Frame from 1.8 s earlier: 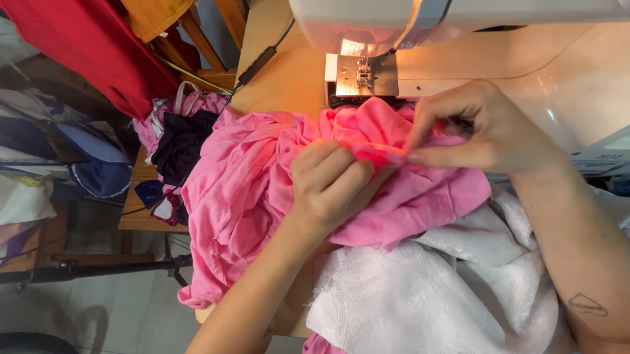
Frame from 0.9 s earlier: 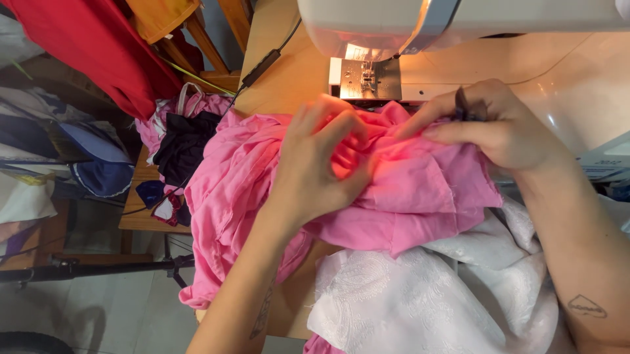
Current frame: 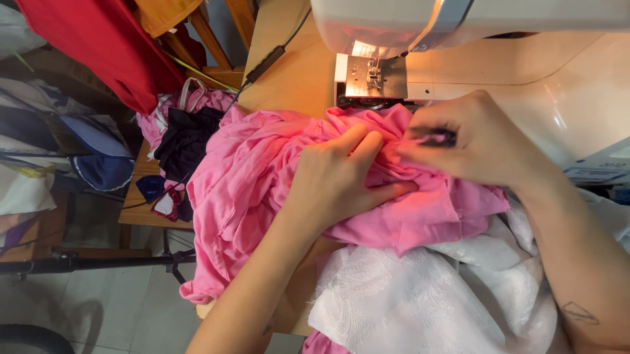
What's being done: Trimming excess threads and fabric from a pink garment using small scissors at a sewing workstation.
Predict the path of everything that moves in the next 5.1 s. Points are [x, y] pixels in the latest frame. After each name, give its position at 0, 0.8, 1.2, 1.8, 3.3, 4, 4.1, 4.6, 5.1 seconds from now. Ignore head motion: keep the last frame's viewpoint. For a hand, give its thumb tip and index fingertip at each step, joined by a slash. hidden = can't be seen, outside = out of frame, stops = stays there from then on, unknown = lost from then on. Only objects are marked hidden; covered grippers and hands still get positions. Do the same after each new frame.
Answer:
pink garment: [325, 197] [338, 191] [339, 196] [341, 200] [343, 194] [340, 197] [341, 198] [336, 199] [343, 198]
small blue-handled thread snips: [439, 138] [503, 78] [487, 96] [502, 101] [499, 92] [461, 121] [460, 118] [448, 122] [461, 134]
left hand: [412, 187]/[374, 155] [313, 136]/[308, 134] [337, 169]/[369, 123] [365, 182]/[355, 173] [387, 162]/[384, 145] [407, 156]/[387, 168] [407, 155]/[398, 145] [402, 157]/[389, 147] [369, 126]/[372, 142]
right hand: [400, 147]/[432, 155] [442, 117]/[451, 98] [434, 125]/[442, 111] [441, 132]/[460, 107] [445, 105]/[442, 106] [423, 123]/[420, 131] [422, 121]/[419, 130] [412, 119]/[413, 124] [408, 161]/[407, 143]

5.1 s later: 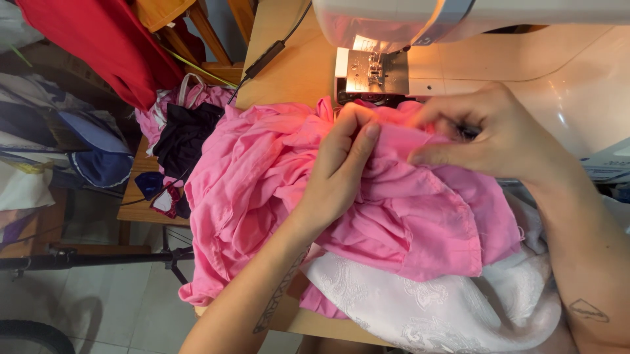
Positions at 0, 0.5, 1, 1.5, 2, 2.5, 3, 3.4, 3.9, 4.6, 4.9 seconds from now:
small blue-handled thread snips: [467, 132] [448, 123] [435, 126] [432, 129] [433, 128] [430, 130] [435, 133] [453, 118] [458, 126] [458, 108] [453, 122]
left hand: [372, 123]/[375, 139] [405, 165]/[391, 161] [402, 146]/[385, 143] [401, 147]/[387, 146] [401, 148]/[384, 151] [401, 150]/[389, 147] [399, 148]/[396, 154] [390, 137]/[387, 142] [369, 147]/[360, 156] [412, 166]/[399, 150] [411, 174]/[408, 155]
right hand: [412, 159]/[411, 140] [406, 140]/[423, 145] [402, 128]/[411, 130] [396, 131]/[418, 130] [395, 131]/[419, 131] [395, 132]/[412, 134] [395, 140]/[439, 150] [419, 119]/[452, 137] [420, 142]/[418, 140] [424, 116]/[422, 131] [413, 117]/[421, 142]

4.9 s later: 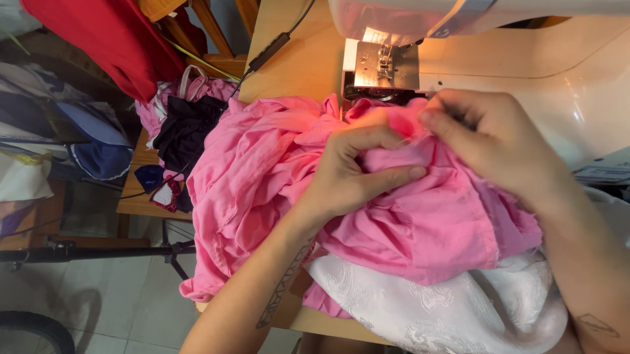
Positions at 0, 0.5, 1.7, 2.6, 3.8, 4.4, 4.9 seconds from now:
small blue-handled thread snips: [465, 120] hidden [453, 127] [470, 94] [481, 114] [464, 116] [457, 120]
left hand: [421, 173]/[418, 153] [412, 152]/[404, 135] [410, 141]/[411, 144] [384, 134]/[393, 136] [408, 144]/[399, 147] [398, 139]/[407, 127] [402, 143]/[400, 129]
right hand: [423, 113]/[430, 140] [450, 111]/[435, 130] [407, 133]/[450, 151] [466, 95]/[480, 116] [442, 116]/[433, 121] [423, 127]/[426, 119] [423, 117]/[429, 110]

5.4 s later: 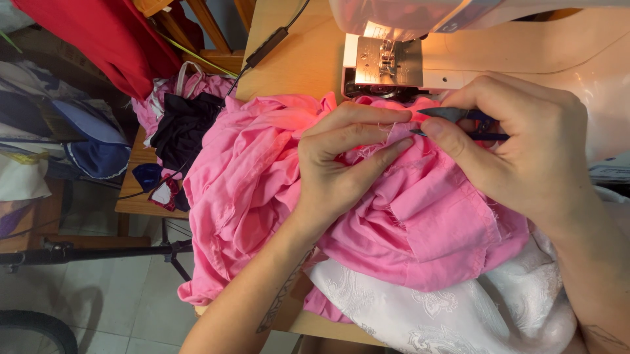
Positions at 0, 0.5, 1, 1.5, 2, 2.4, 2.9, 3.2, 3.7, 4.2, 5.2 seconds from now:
small blue-handled thread snips: [461, 123] [454, 126] [468, 133] [489, 126] [514, 111] [534, 107] [525, 107] [514, 140] [515, 114] [511, 126] [450, 129]
left hand: [404, 144]/[404, 133] [410, 149]/[410, 138] [404, 126]/[402, 127] [393, 122]/[400, 116] [364, 111]/[358, 138] [379, 136]/[375, 109] [361, 168]/[417, 164] [386, 146]/[365, 163] [373, 149]/[398, 167] [407, 154]/[399, 143] [415, 139]/[405, 118]
right hand: [425, 118]/[436, 110] [408, 135]/[434, 137] [421, 141]/[464, 159] [428, 139]/[420, 140] [451, 120]/[448, 125] [465, 127]/[453, 106] [464, 118]/[444, 90] [447, 167]/[425, 137] [458, 127]/[440, 110] [451, 138]/[446, 139] [431, 135]/[429, 118]

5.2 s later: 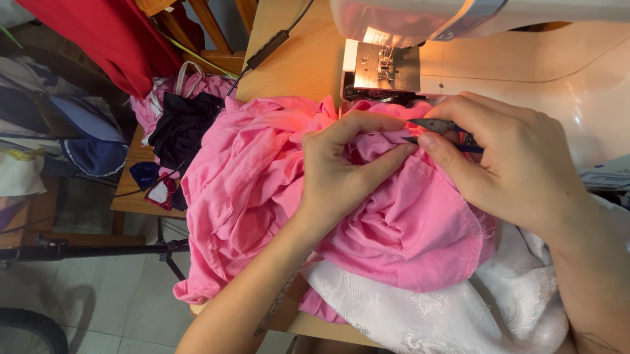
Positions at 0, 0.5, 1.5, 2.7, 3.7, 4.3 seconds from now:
small blue-handled thread snips: [445, 134] [445, 128] [480, 125] [480, 118] [516, 90] [550, 64]
left hand: [411, 143]/[402, 122] [410, 141]/[409, 129] [397, 127]/[376, 113] [396, 135]/[399, 133] [364, 109]/[355, 106] [373, 143]/[371, 141]
right hand: [426, 139]/[425, 123] [405, 136]/[424, 137] [412, 149]/[422, 108] [432, 106]/[422, 93] [444, 116]/[461, 117] [496, 63]/[504, 64]

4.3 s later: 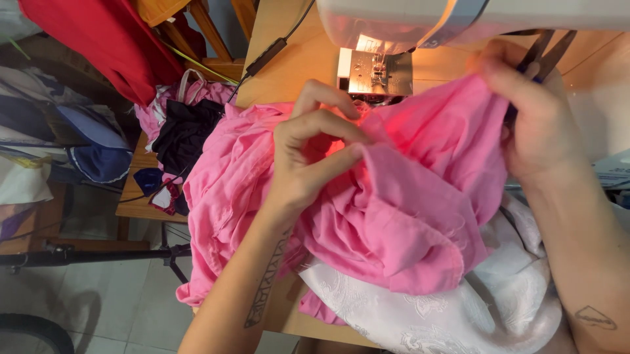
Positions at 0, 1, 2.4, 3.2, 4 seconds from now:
small blue-handled thread snips: [535, 67] [480, 118] [472, 117] [423, 125] [417, 126]
left hand: [364, 146]/[362, 144] [391, 149]/[360, 135] [393, 167]/[392, 175] [382, 142]/[381, 144] [385, 145]/[387, 145]
right hand: [484, 67]/[491, 68] [419, 146]/[408, 135] [415, 120]/[417, 131] [403, 122]/[415, 123] [401, 129]/[422, 128]

